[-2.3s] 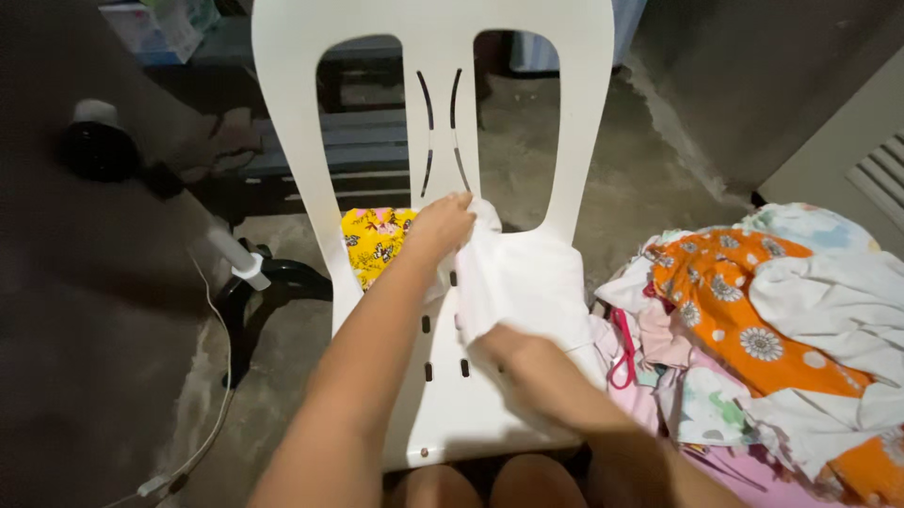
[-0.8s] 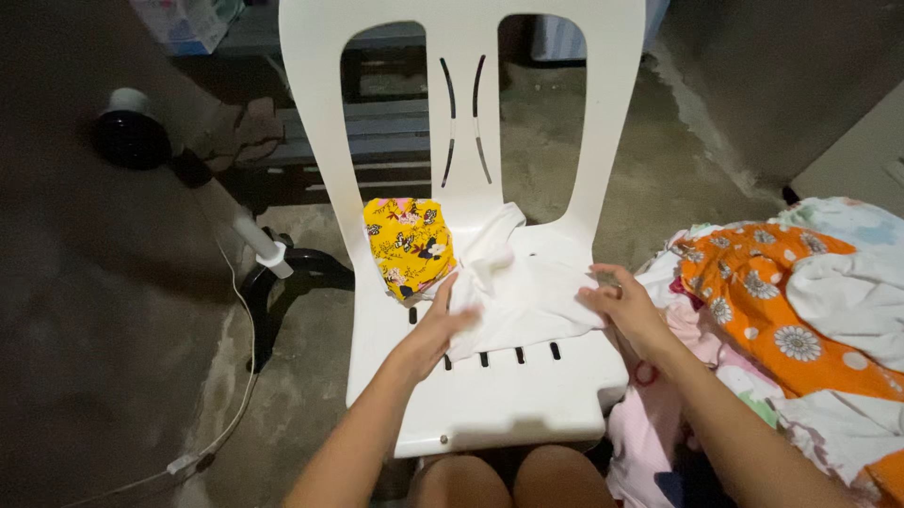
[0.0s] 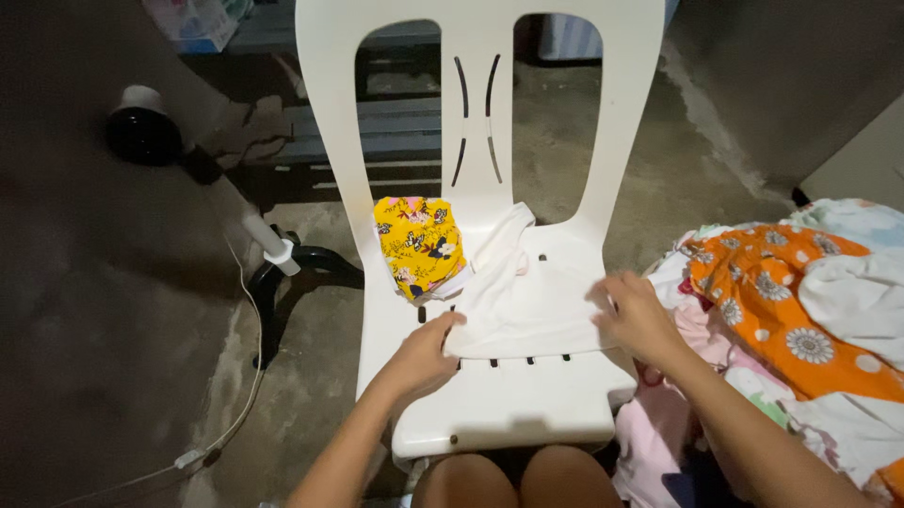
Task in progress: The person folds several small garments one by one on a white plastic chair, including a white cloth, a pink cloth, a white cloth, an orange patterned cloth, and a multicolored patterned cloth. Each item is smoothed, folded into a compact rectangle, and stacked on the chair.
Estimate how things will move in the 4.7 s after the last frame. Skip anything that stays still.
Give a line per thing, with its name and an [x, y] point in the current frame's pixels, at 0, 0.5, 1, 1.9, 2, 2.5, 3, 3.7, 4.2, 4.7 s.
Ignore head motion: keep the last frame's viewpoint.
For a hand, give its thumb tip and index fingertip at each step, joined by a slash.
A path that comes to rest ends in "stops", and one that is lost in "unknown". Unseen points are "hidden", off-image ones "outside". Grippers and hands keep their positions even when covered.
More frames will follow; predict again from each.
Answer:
white baby shirt with pink trim: [525, 299] [509, 300] [503, 300] [518, 300] [522, 301] [523, 302] [523, 301] [534, 292] [530, 291] [521, 298]
left hand: [450, 364]/[460, 325] [456, 364]/[461, 311] [495, 267]/[486, 235] [478, 324]/[482, 301] [468, 332]/[471, 321] [461, 347]/[469, 343] [471, 360]/[469, 354] [515, 227]/[495, 218] [497, 204]/[499, 205] [474, 265]/[489, 238]
right hand: [597, 317]/[596, 295] [517, 264]/[524, 266] [514, 269]/[511, 262] [544, 290]/[539, 284] [567, 304]/[552, 295] [589, 342]/[571, 316] [572, 335]/[574, 315] [551, 266]/[540, 250] [573, 277]/[560, 259] [575, 314]/[579, 302]

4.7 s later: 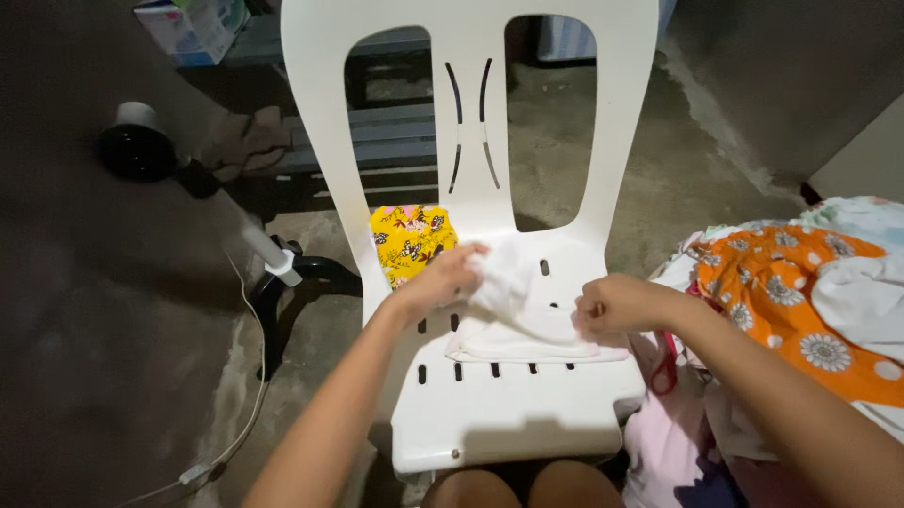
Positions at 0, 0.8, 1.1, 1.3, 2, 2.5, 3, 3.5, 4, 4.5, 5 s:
white baby shirt with pink trim: [525, 313] [537, 322] [531, 329] [530, 333] [532, 329] [498, 320] [496, 326] [493, 335] [501, 320] [434, 234] [412, 218]
left hand: [476, 282]/[491, 253] [474, 332]/[487, 317] [468, 316]/[466, 306] [470, 312]/[471, 300] [558, 359]/[531, 313] [532, 312]/[532, 295] [479, 334]/[454, 298] [485, 351]/[478, 316] [492, 319]/[492, 310] [401, 248]/[408, 229] [394, 238]/[345, 229]
right hand: [581, 329]/[586, 316] [560, 288]/[564, 296] [594, 306]/[600, 295] [593, 319]/[598, 309] [570, 318]/[595, 316] [534, 292]/[550, 276] [515, 331]/[511, 313] [495, 361]/[495, 319] [488, 315]/[500, 315] [450, 260]/[458, 226] [418, 243]/[418, 201]

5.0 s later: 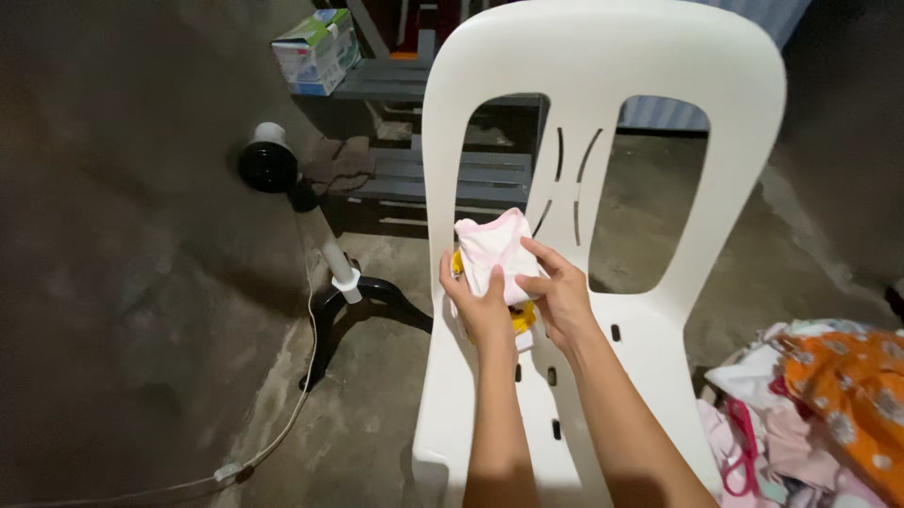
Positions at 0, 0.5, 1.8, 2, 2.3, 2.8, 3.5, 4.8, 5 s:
white baby shirt with pink trim: [497, 254] [488, 266] [490, 257] [486, 259] [470, 252] [492, 272] stops
white baby pants: outside outside outside outside outside outside outside [678, 401] [639, 365]
left hand: [498, 274]/[451, 259] [482, 291]/[462, 265] [501, 288]/[475, 280] [503, 288]/[480, 271] [503, 277]/[470, 261] [784, 317]/[722, 273] outside [595, 296]/[583, 274] [553, 302]/[534, 296]
right hand: [519, 282]/[522, 243] [501, 286]/[508, 256] [457, 317]/[460, 281] [461, 321]/[462, 287] [469, 292]/[472, 255] [697, 327]/[693, 286] outside [639, 298]/[633, 298] [649, 301]/[638, 293]

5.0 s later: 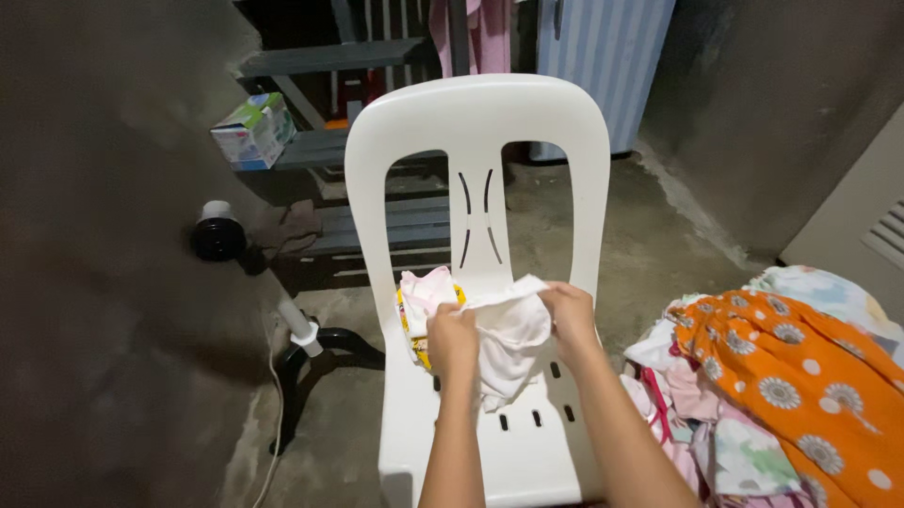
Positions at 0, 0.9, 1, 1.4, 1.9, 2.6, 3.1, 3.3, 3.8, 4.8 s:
left hand: [469, 310]/[455, 308] [491, 309]/[497, 307] [484, 304]/[491, 300] [484, 317]/[488, 316] [496, 304]/[488, 288] [488, 305]/[484, 288] [474, 308]/[489, 298] [499, 309]/[482, 287] [480, 310]/[495, 305] [481, 299]/[502, 289]
right hand: [543, 296]/[535, 291] [524, 297]/[522, 299] [513, 317]/[515, 317] [537, 309]/[525, 297] [523, 316]/[522, 306] [516, 314]/[513, 306] [525, 304]/[514, 297] [511, 322]/[513, 308] [524, 307]/[515, 296] [518, 295]/[511, 286]

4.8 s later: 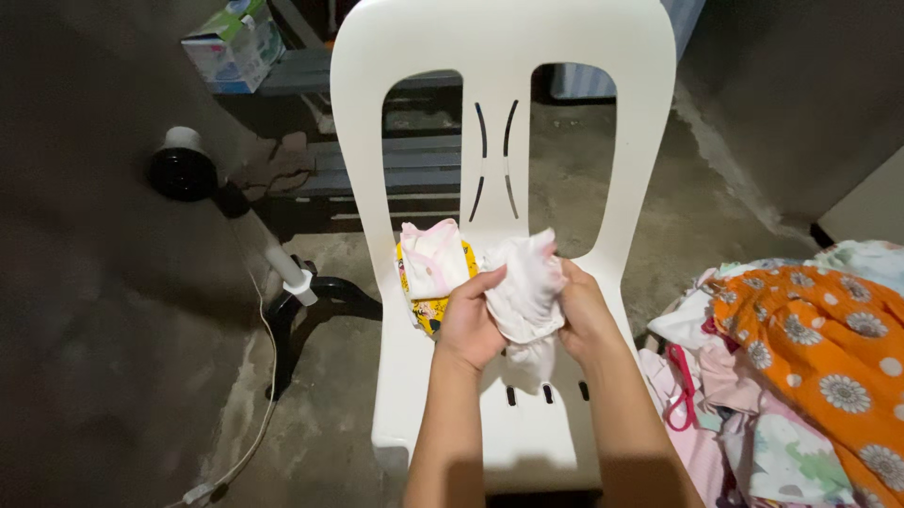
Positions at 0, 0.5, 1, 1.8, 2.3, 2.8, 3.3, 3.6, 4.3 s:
white baby pants: [525, 299] [527, 307] [520, 307] [520, 319] [527, 309] [519, 311] [518, 316] [524, 310] [535, 313]
left hand: [498, 270]/[524, 258] [516, 323]/[513, 296] [481, 281]/[479, 271] [467, 267]/[476, 255] [503, 284]/[507, 281] [513, 288]/[470, 232] [487, 268]/[505, 264] [513, 287]/[491, 253] [518, 276]/[538, 271]
right hand: [542, 265]/[534, 254] [579, 260]/[576, 272] [565, 281]/[573, 259] [540, 281]/[535, 268] [568, 280]/[556, 253] [536, 279]/[530, 273] [538, 282]/[527, 263] [541, 277]/[533, 264] [556, 268]/[543, 260]

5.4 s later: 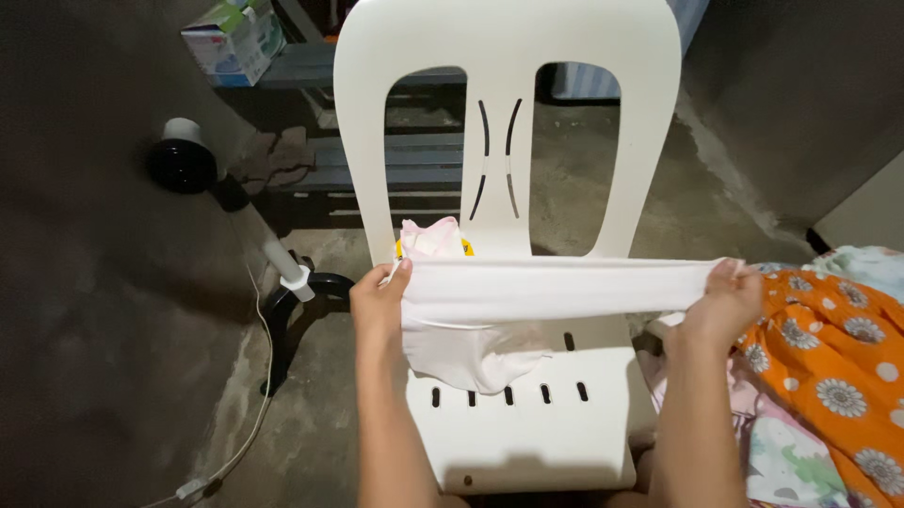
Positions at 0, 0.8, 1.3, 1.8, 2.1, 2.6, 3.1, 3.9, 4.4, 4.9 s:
white baby pants: [501, 303] [550, 340] [564, 266] [596, 233] [610, 271] [597, 236] [578, 253] [572, 267] [526, 277] [536, 378]
left hand: [405, 265]/[410, 273] [552, 275]/[556, 242] [480, 173]/[485, 172] [502, 130]/[513, 127] [556, 113]/[531, 125] [517, 106]/[522, 96] [554, 72]/[554, 91] [576, 184]/[681, 139] [421, 292]/[479, 173] [455, 402]/[446, 341]
right hand: [727, 258]/[717, 263] [565, 264]/[562, 284] [669, 193]/[661, 181] [696, 126]/[731, 123] [716, 125]/[723, 116] [707, 135]/[719, 99] [658, 167]/[640, 157] [580, 307]/[578, 264] [628, 352]/[605, 343] [631, 335]/[633, 328]

